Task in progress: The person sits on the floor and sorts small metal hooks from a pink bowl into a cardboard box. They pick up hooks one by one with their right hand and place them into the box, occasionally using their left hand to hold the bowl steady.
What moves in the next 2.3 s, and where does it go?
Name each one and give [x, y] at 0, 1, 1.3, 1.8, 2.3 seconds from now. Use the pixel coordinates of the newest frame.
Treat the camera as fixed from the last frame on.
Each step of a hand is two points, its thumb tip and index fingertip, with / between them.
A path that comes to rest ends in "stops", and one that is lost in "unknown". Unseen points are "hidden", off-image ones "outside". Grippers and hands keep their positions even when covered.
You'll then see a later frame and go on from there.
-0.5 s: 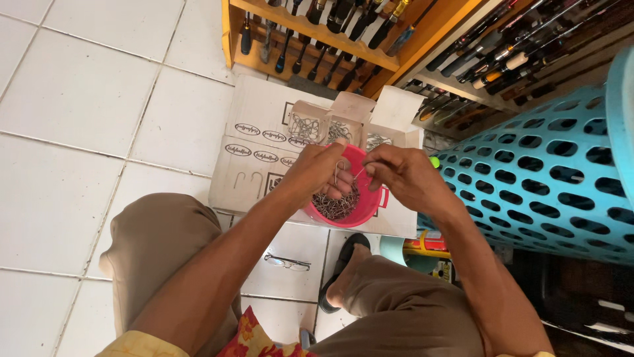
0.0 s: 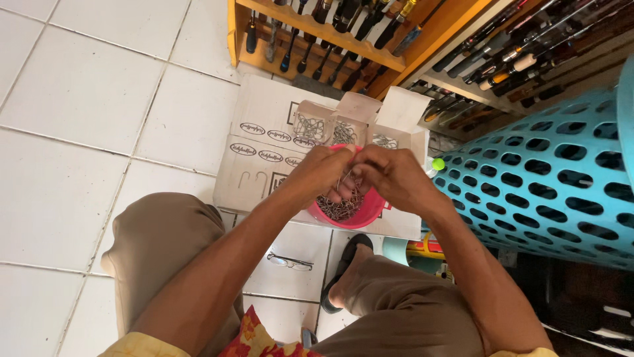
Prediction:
left hand: [354, 147]/[359, 174] [310, 105]/[326, 104] [313, 107]/[327, 107] [315, 110]/[330, 110] [330, 128]/[341, 133]
right hand: [357, 169]/[347, 168] [334, 161]/[327, 166] [332, 175]/[337, 177] [333, 176]/[330, 174] [347, 170]/[342, 176]

